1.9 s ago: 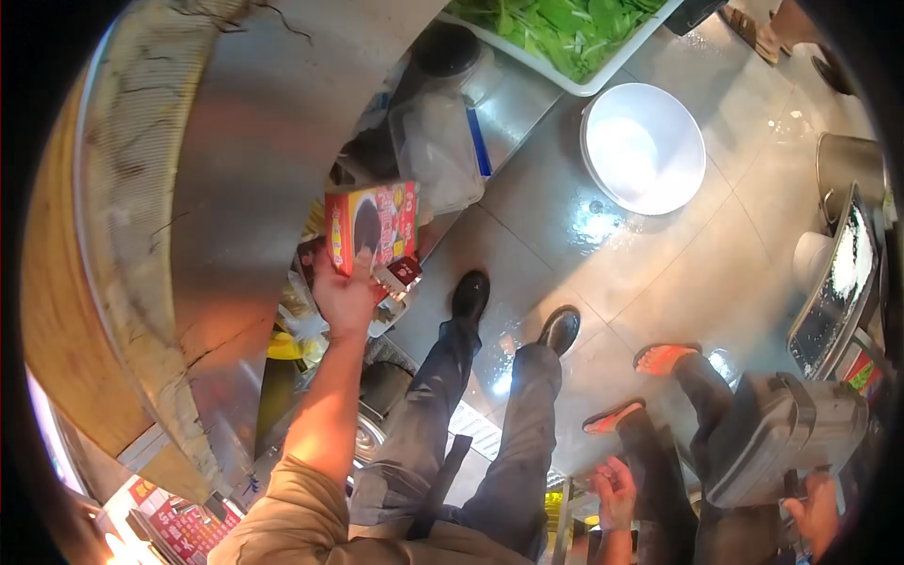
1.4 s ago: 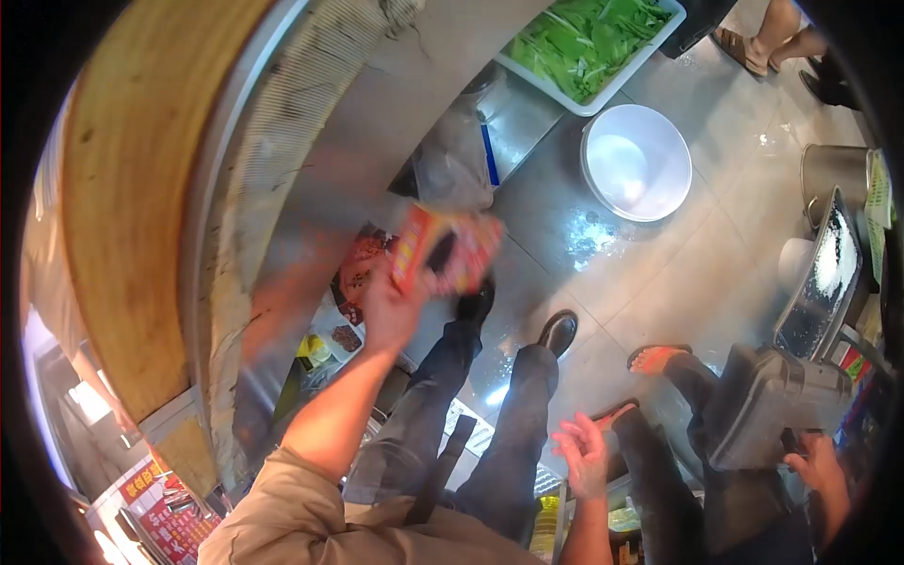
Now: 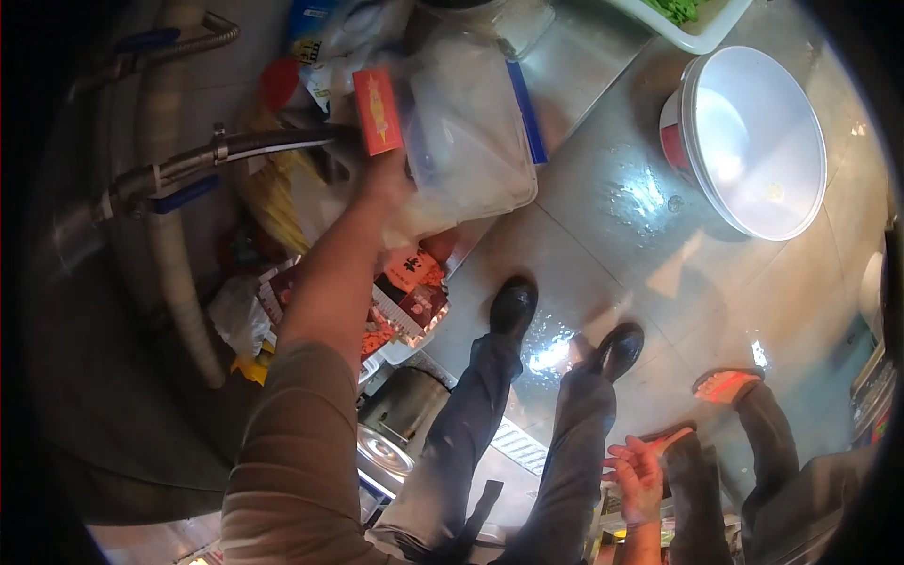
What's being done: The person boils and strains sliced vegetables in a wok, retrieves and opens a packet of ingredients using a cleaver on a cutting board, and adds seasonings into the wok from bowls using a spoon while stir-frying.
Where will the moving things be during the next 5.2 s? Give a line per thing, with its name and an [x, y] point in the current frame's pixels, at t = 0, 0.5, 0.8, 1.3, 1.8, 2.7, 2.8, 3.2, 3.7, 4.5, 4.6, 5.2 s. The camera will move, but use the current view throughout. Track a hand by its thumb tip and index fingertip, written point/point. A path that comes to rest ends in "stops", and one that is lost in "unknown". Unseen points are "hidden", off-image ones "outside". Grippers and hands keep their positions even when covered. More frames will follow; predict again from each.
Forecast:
red cardboard box: [377, 112] [343, 112] [343, 112] hidden hidden hidden hidden hidden hidden hidden hidden hidden
clear packet of black beans: hidden [362, 180] [518, 493] hidden hidden outside outside outside outside hidden hidden hidden
left hand: [412, 180]/[406, 145] [376, 194]/[343, 158] [535, 529]/[500, 431] unknown
right hand: [622, 461]/[628, 440] [615, 466]/[623, 439] [593, 543]/[623, 486] unknown

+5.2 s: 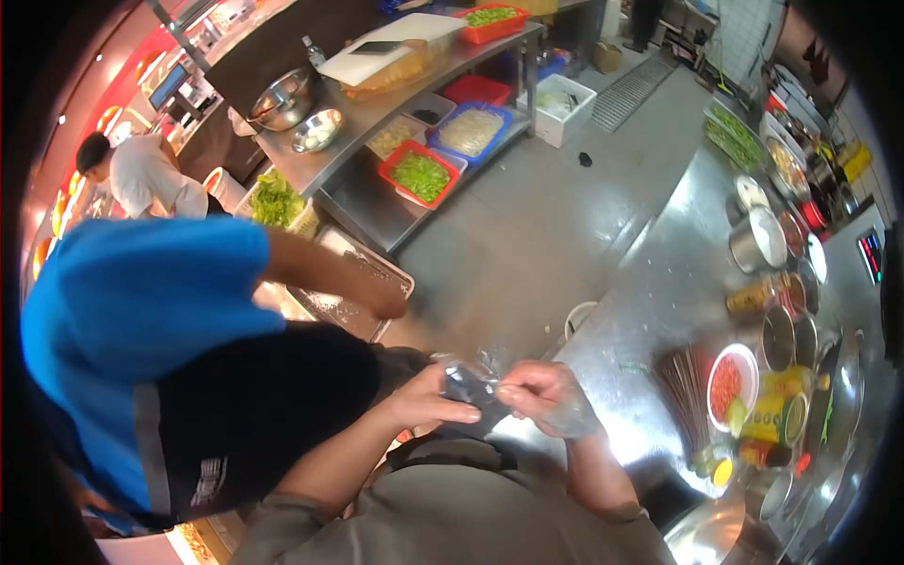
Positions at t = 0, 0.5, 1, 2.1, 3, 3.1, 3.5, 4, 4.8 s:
clear packet of black beans: [473, 388] [477, 283] [392, 131] [377, 65] [381, 62] [383, 67] [383, 70] [379, 61] [324, 102]
left hand: [474, 417]/[486, 379] [479, 292]/[497, 293] [393, 136]/[416, 135] [379, 59]/[376, 65] [387, 56]/[379, 63] [388, 62]/[380, 67] [392, 67]/[381, 72] [388, 59]/[378, 60] [337, 100]/[330, 107]
right hand: [507, 393]/[503, 394] [501, 289]/[498, 296] [399, 115]/[398, 122] [407, 29]/[402, 34] [418, 26]/[409, 28] [411, 16]/[401, 16] [414, 23]/[410, 23] [413, 27]/[406, 25] [317, 75]/[313, 77]

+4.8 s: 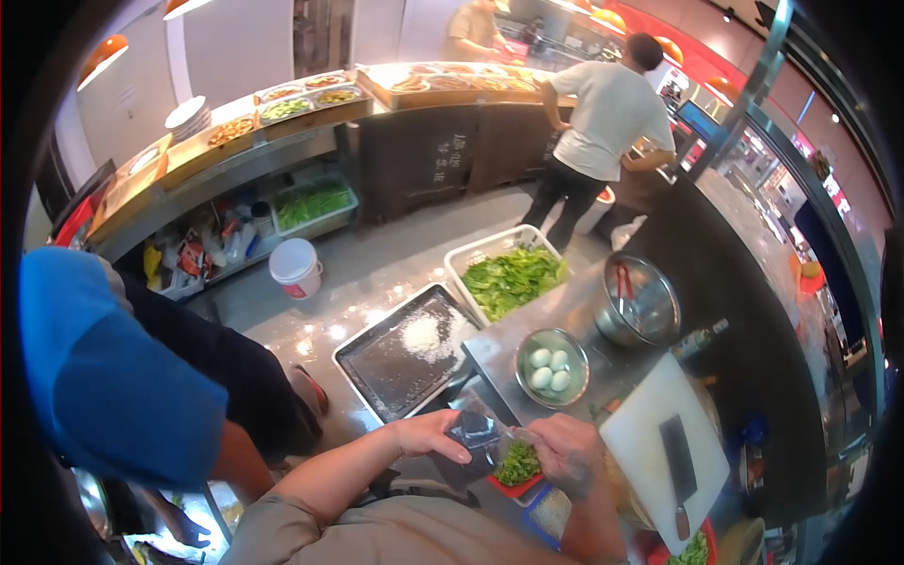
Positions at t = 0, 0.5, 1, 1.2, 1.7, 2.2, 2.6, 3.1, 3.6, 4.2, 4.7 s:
clear packet of black beans: [476, 441] [457, 363] [366, 290] [313, 254] [197, 224] [138, 245] [100, 291] [54, 322] hidden hidden hidden
left hand: [467, 462]/[492, 436] [446, 377]/[478, 356] [355, 302]/[383, 282] [300, 266]/[330, 249] [195, 223]/[208, 213] [138, 242]/[140, 238] [100, 288]/[99, 287] [51, 316]/[54, 316] unknown
right hand: [535, 435]/[531, 429] [574, 384]/[574, 375] [612, 392]/[631, 380] [547, 352]/[566, 341] [321, 225]/[328, 218] [215, 203]/[215, 200] [149, 246]/[147, 247] [67, 309]/[73, 325] unknown

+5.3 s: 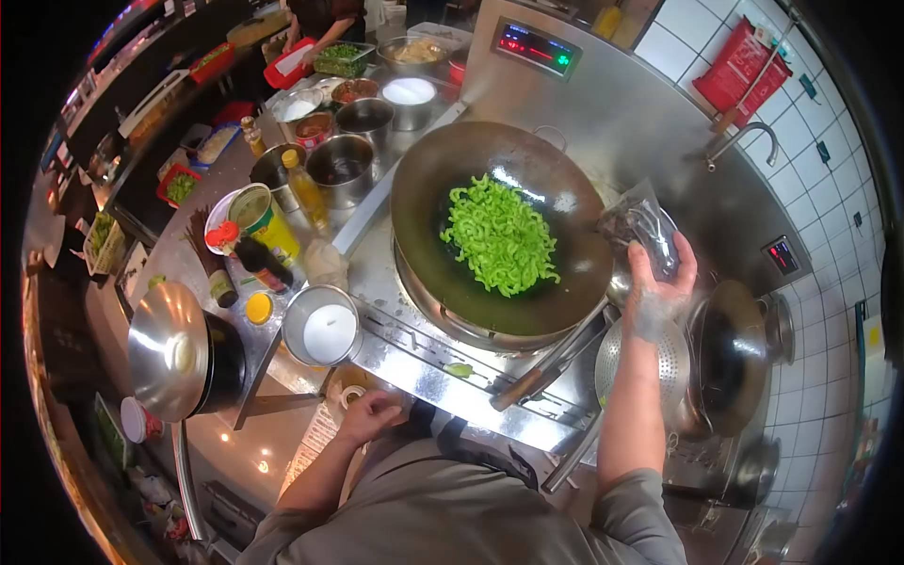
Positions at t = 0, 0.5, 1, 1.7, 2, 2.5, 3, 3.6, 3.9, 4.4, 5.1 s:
clear packet of black beans: [643, 230] [621, 205] [602, 241] [408, 392] [231, 342] [238, 276] hidden hidden hidden [241, 279] [241, 279]
long steel ladle with wooden handle: [568, 343] [568, 343] [568, 343] [568, 343] [568, 343] [568, 343] [582, 351] [606, 368] [598, 365] [595, 355] hidden
short steel spoon with dark handle: [562, 367] [562, 367] [562, 367] [562, 367] [562, 367] [562, 367] [562, 367] [562, 367] [562, 367] [573, 366] [615, 385]
left hand: [397, 412]/[389, 399] [391, 414]/[382, 404] [410, 433]/[397, 414] [369, 385]/[374, 389] [215, 340]/[215, 341] [240, 281]/[240, 279] [353, 405]/[346, 403] [501, 458]/[495, 445] [475, 454]/[464, 441] [394, 473]/[382, 467] [309, 476]/[302, 474]
right hand: [639, 247]/[676, 235] [628, 209]/[652, 207] [618, 251]/[602, 238] [438, 431]/[420, 376] [493, 399]/[491, 373] [531, 383]/[562, 357] [552, 379]/[555, 383] [593, 414]/[595, 417] [572, 407]/[584, 387] [536, 379]/[540, 376] [609, 440]/[620, 424]

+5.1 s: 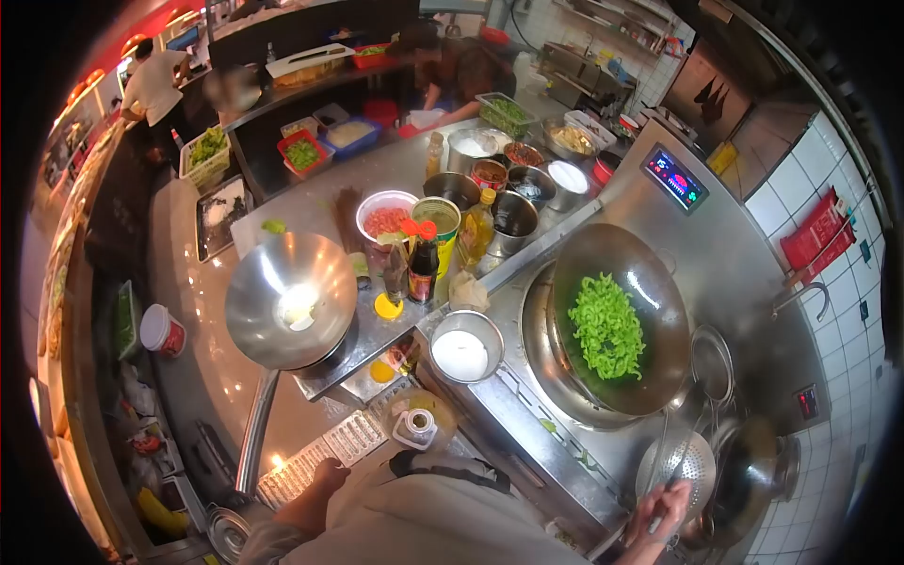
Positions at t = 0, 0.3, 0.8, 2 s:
short steel spoon with dark handle: [684, 455] [657, 286] [534, 143] [597, 186]
left hand: [350, 471]/[339, 466] [364, 446]/[354, 439] [361, 490]/[353, 495] [346, 491]/[343, 484]
right hand: [671, 493]/[679, 484] [641, 346]/[655, 328] [533, 160]/[541, 154] [626, 223]/[616, 212]

